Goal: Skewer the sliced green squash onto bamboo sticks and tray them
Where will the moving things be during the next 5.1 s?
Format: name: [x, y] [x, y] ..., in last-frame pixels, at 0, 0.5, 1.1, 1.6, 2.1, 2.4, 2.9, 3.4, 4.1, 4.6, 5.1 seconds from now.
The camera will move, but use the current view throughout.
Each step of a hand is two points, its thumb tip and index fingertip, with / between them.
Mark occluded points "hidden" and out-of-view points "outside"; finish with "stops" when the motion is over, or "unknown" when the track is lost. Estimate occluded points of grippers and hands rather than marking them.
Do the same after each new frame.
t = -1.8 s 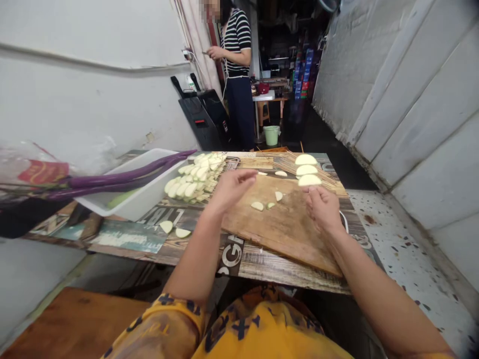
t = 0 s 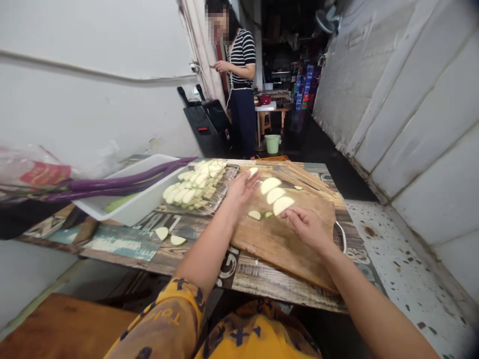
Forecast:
bamboo skewer with squash slices: [276, 195] [272, 199] [273, 199] [274, 198] [273, 199] [273, 199] [273, 199] [280, 190] [276, 193] [278, 188] [282, 185]
half-moon squash slice: [253, 172] [252, 171] [255, 173] [256, 172] [257, 175] [258, 175] [259, 177] [266, 170] [262, 173] [265, 169] [271, 166]
left hand: [250, 172]/[252, 172] [250, 171]/[249, 171] [253, 172]/[254, 171] [254, 169]/[254, 171] [257, 172]/[257, 172] [257, 173]/[257, 172] [259, 174]/[259, 174] [278, 177]/[282, 181] [272, 174]/[279, 179] [282, 181]/[286, 185] [299, 190]/[301, 196]

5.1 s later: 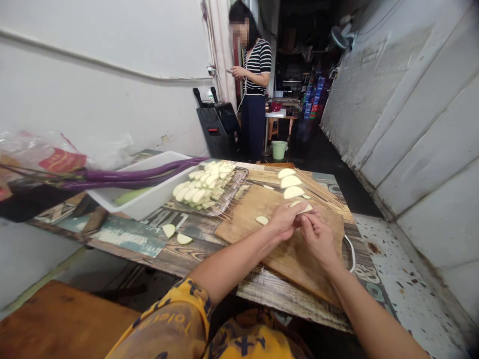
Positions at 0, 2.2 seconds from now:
bamboo skewer with squash slices: [294, 193] [205, 168]
left hand: [312, 201]/[313, 206] [316, 232]/[316, 224]
right hand: [301, 217]/[296, 222] [237, 187]/[241, 184]

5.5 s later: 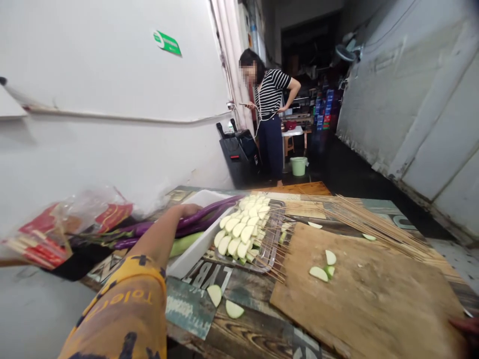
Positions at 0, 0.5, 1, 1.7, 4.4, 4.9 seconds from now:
long pale green squash: hidden [193, 197] [180, 187] [315, 250] [306, 255] [306, 255]
pale green squash: [185, 243] [185, 243] [185, 243] hidden hidden [173, 218]
left hand: [203, 219]/[204, 218] [190, 202]/[192, 194] [183, 195]/[172, 184] [324, 266]/[301, 253] [196, 236]/[193, 236] [182, 216]/[177, 212]

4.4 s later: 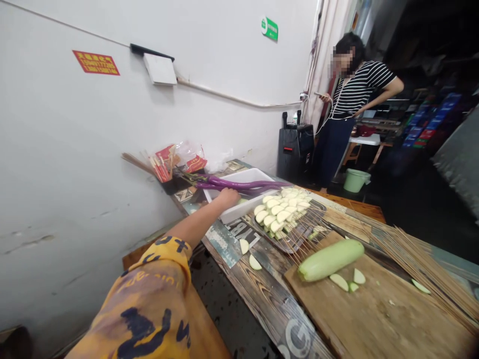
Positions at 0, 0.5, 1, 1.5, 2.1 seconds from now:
pale green squash: hidden [234, 179] [305, 233] [372, 316] outside
left hand: [240, 201]/[238, 200] [240, 180]/[236, 176] [316, 236]/[296, 224] [397, 332]/[363, 294] outside/[339, 337]

